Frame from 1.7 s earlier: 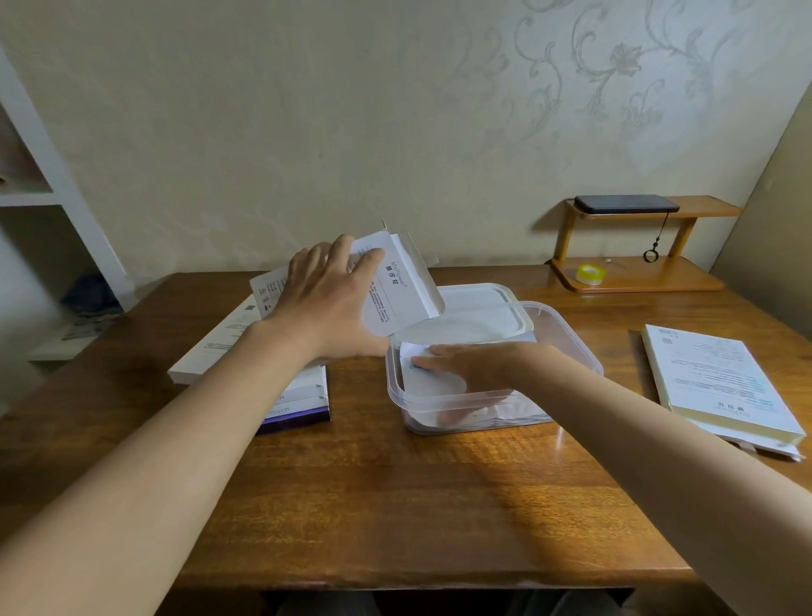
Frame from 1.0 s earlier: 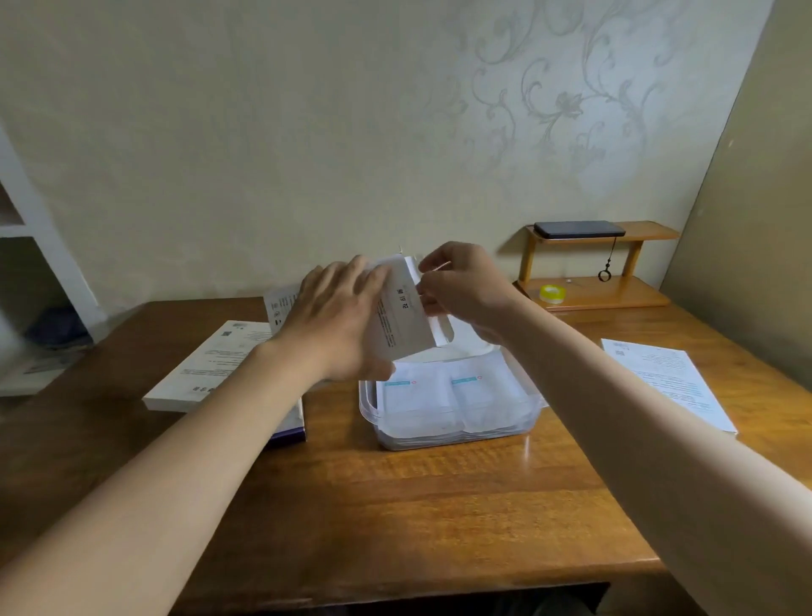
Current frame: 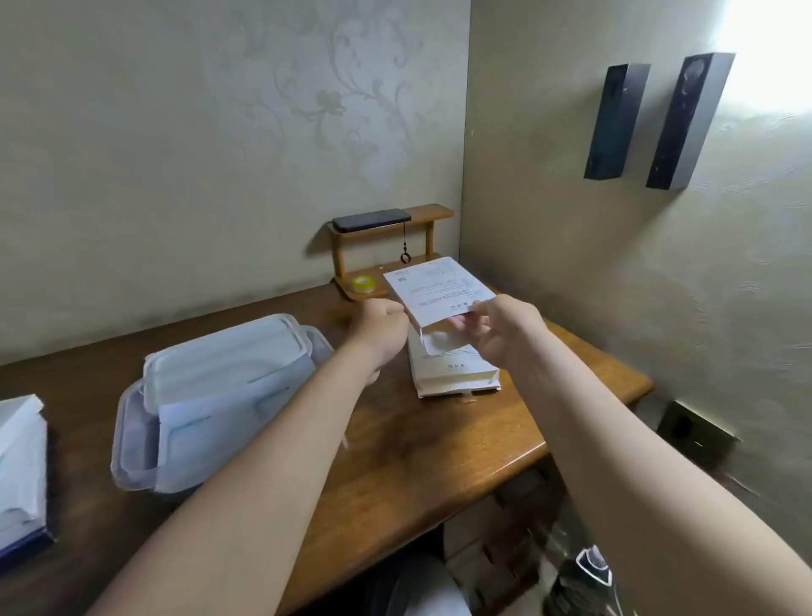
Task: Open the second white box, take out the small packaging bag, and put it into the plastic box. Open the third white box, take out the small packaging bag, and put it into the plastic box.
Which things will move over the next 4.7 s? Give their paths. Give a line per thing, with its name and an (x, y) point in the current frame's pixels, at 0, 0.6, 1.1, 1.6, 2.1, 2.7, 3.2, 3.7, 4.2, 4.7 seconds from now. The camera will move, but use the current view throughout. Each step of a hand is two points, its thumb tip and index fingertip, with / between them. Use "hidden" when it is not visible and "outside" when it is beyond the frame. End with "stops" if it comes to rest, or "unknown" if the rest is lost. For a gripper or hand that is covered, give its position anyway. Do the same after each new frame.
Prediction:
white printed cardboard box: (439, 292) (439, 334) (430, 335) stops
white printed cardboard box: (15, 419) (15, 419) (15, 419) (15, 419) (15, 419) outside outside (76, 329) (116, 321) (155, 289)
left hand: (394, 328)/(411, 330) (413, 358)/(412, 344) (401, 319)/(395, 302) (34, 308)/(49, 290) outside outside (13, 395)/(7, 360) (107, 367)/(91, 331) (140, 357)/(124, 323) (166, 317)/(159, 297)
right hand: (469, 315)/(465, 311) (458, 360)/(447, 366) (445, 317)/(430, 328) (137, 320)/(130, 330) outside outside (96, 371)/(37, 350) (156, 355)/(122, 352) (182, 348)/(148, 338) (205, 319)/(162, 297)

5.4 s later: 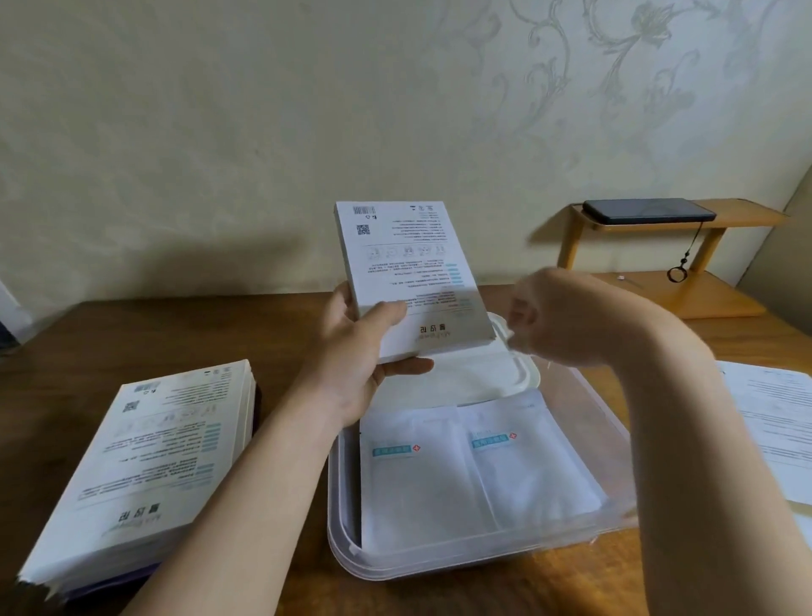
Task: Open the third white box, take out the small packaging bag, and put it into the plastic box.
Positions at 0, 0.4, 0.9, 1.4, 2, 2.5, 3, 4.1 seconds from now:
white printed cardboard box: (411, 277) (412, 275) (419, 282) (392, 282) (391, 275) (396, 271) (384, 274) (384, 279)
clear plastic container: (482, 464) (478, 460) (454, 398) (452, 395) (460, 382) (443, 384) stops
left hand: (404, 305)/(395, 277) (404, 300)/(393, 271) (408, 307)/(400, 279) (391, 301)/(377, 276) (391, 298)/(375, 272) (398, 300)/(386, 271) stops
right hand: (515, 337)/(512, 333) (557, 374)/(547, 363) (540, 332)/(529, 326) (497, 344)/(491, 336) (415, 426)/(399, 420) (448, 298)/(414, 261) (429, 315)/(411, 319) (423, 317)/(419, 319)

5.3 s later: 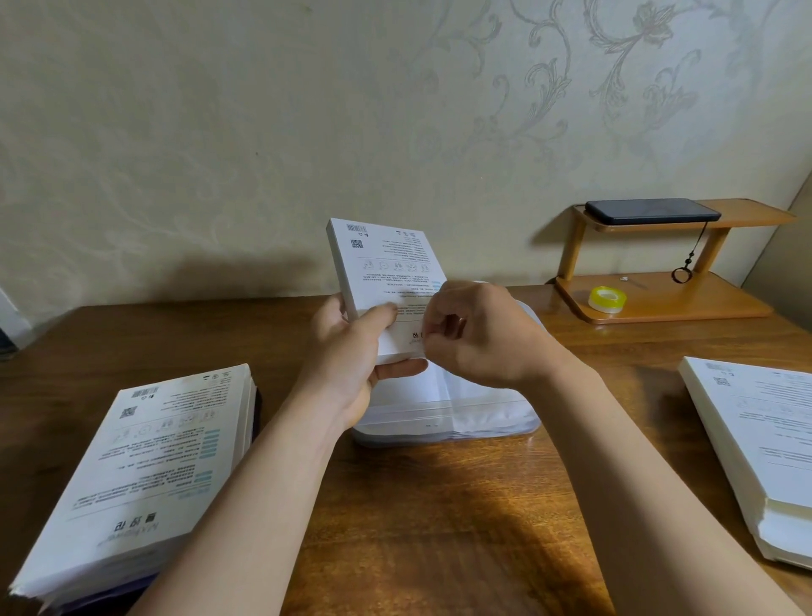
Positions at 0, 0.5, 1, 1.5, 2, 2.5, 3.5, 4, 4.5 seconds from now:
white printed cardboard box: (388, 285) (385, 282) (372, 282) (353, 266) (365, 266) (398, 275) (354, 260) (330, 259) (375, 228)
left hand: (395, 303)/(387, 279) (392, 301)/(382, 275) (383, 294)/(371, 274) (358, 279)/(353, 260) (372, 272)/(369, 249) (375, 272)/(395, 279) (358, 275)/(361, 248) (349, 264)/(349, 250) (406, 304)/(321, 206)
right hand: (432, 335)/(428, 339) (435, 331)/(420, 332) (438, 313)/(432, 323) (452, 254)/(455, 282) (439, 286)/(427, 279) (446, 278)/(457, 246) (389, 297)/(384, 306) (402, 276)/(406, 285) (459, 253)/(472, 254)

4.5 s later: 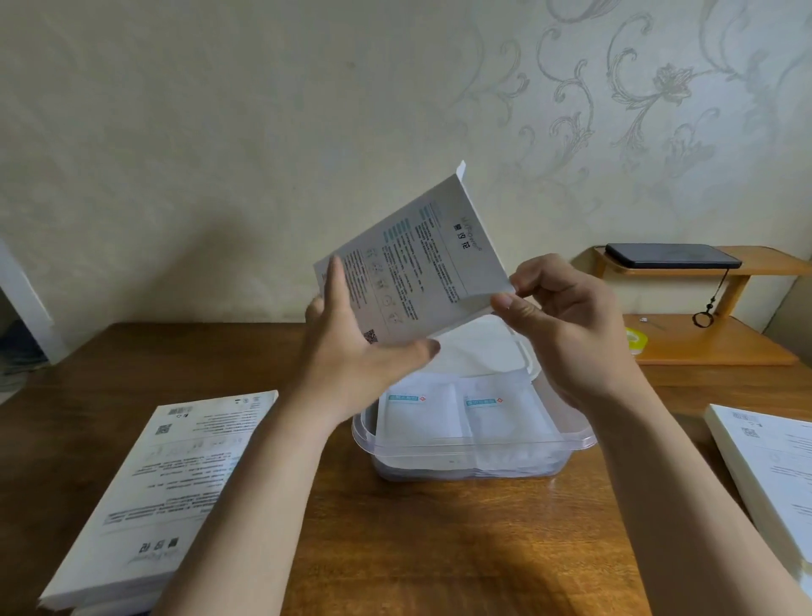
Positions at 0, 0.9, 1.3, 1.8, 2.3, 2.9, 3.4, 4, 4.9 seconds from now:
white printed cardboard box: (412, 269) (406, 333) (416, 341) (421, 346) (405, 332) (387, 331) (381, 333) (362, 320) (382, 336)
white sachet with teal label: hidden hidden hidden (507, 317) (478, 305) (484, 304) (527, 295) (503, 385) (491, 420)
left hand: (438, 341)/(360, 245) (407, 406)/(399, 273) (417, 407)/(416, 277) (417, 401)/(430, 278) (412, 402)/(419, 276) (399, 403)/(420, 280) (395, 403)/(411, 280) (380, 383)/(377, 265) (396, 402)/(404, 287)
right hand: (492, 296)/(507, 299) (477, 327)/(463, 314) (476, 336)/(465, 337) (484, 366)/(462, 370) (477, 311)/(486, 338) (511, 322)/(494, 246) (558, 262)/(563, 252) (515, 318)/(499, 319) (495, 418)/(477, 409)

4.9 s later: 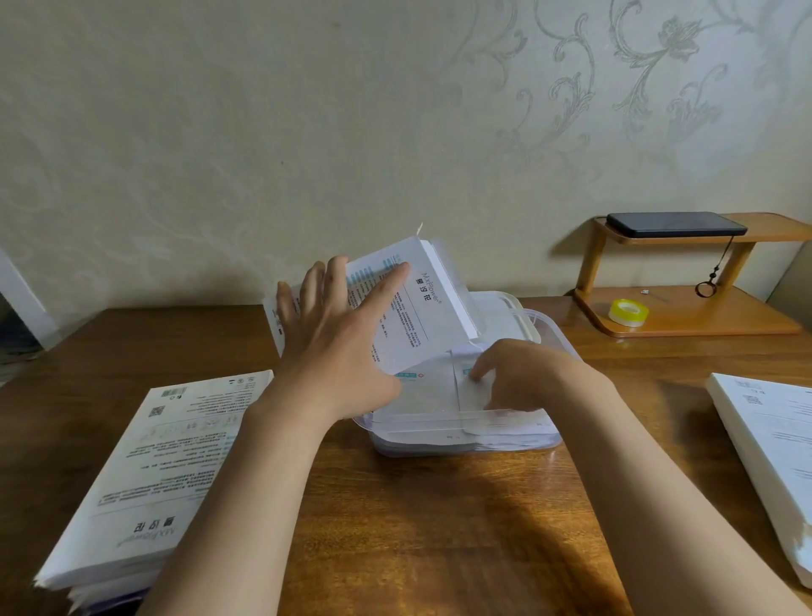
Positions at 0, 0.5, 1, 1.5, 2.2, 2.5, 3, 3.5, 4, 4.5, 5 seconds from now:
white printed cardboard box: (377, 311) (378, 314) (381, 317) (381, 316) (390, 320) (393, 325) (396, 321) (392, 317) (386, 309) (349, 295) (329, 293)
white sachet with teal label: (488, 391) (483, 390) (486, 394) (508, 394) stops
white sachet with teal label: hidden hidden hidden hidden hidden hidden (480, 276) (474, 276) (491, 283) (487, 243) (497, 308)
left hand: (393, 378)/(398, 259) (393, 379)/(401, 263) (397, 383)/(405, 268) (399, 385)/(405, 271) (403, 395)/(408, 274) (408, 390)/(426, 277) (415, 387)/(427, 272) (409, 386)/(413, 267) (408, 382)/(404, 263) (384, 359)/(353, 254) (371, 346)/(322, 247)
right hand: (494, 393)/(476, 384) (463, 409)/(460, 353) (475, 422)/(464, 371) (480, 395)/(482, 362) (463, 306)/(442, 312) (459, 328)/(439, 326) (455, 327)/(449, 321) (451, 295)/(451, 307) (505, 261)/(509, 194) (539, 238)/(542, 224) (543, 292)/(525, 261)

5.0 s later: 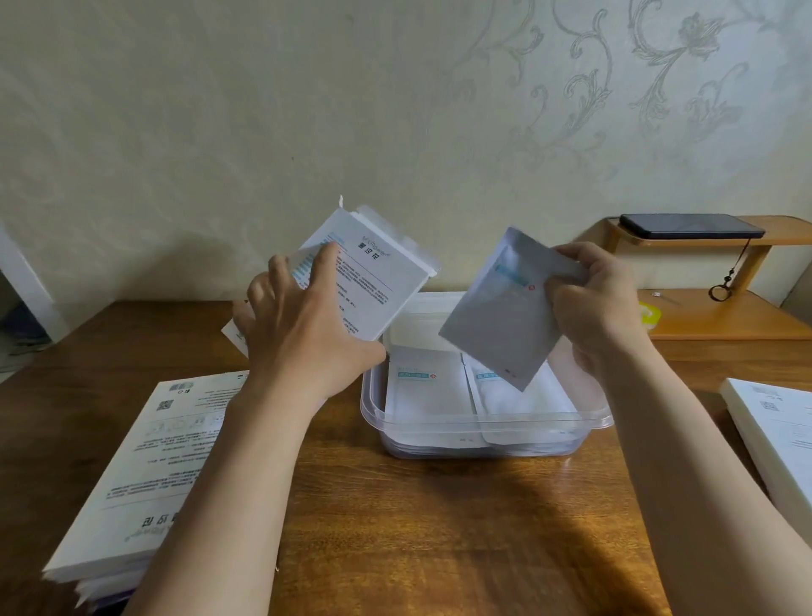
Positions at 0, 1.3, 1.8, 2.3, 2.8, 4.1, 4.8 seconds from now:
white printed cardboard box: (340, 290) (361, 306) (365, 307) (372, 310) (402, 313) (359, 301) (351, 297)
white sachet with teal label: (511, 307) (428, 389) (427, 392) (435, 392) stops
white sachet with teal label: hidden hidden hidden hidden hidden (516, 263) (521, 357)
left hand: (381, 343)/(333, 243) (394, 363)/(360, 256) (398, 366)/(368, 260) (406, 378)/(378, 259) (409, 389)/(410, 261) (396, 367)/(354, 258) (389, 350)/(339, 250)
right hand: (556, 293)/(539, 260) (437, 411)/(419, 358) (433, 416)/(414, 368) (513, 282)/(489, 267) (471, 296)/(454, 299) (570, 241)/(560, 214) (530, 303)/(543, 319)

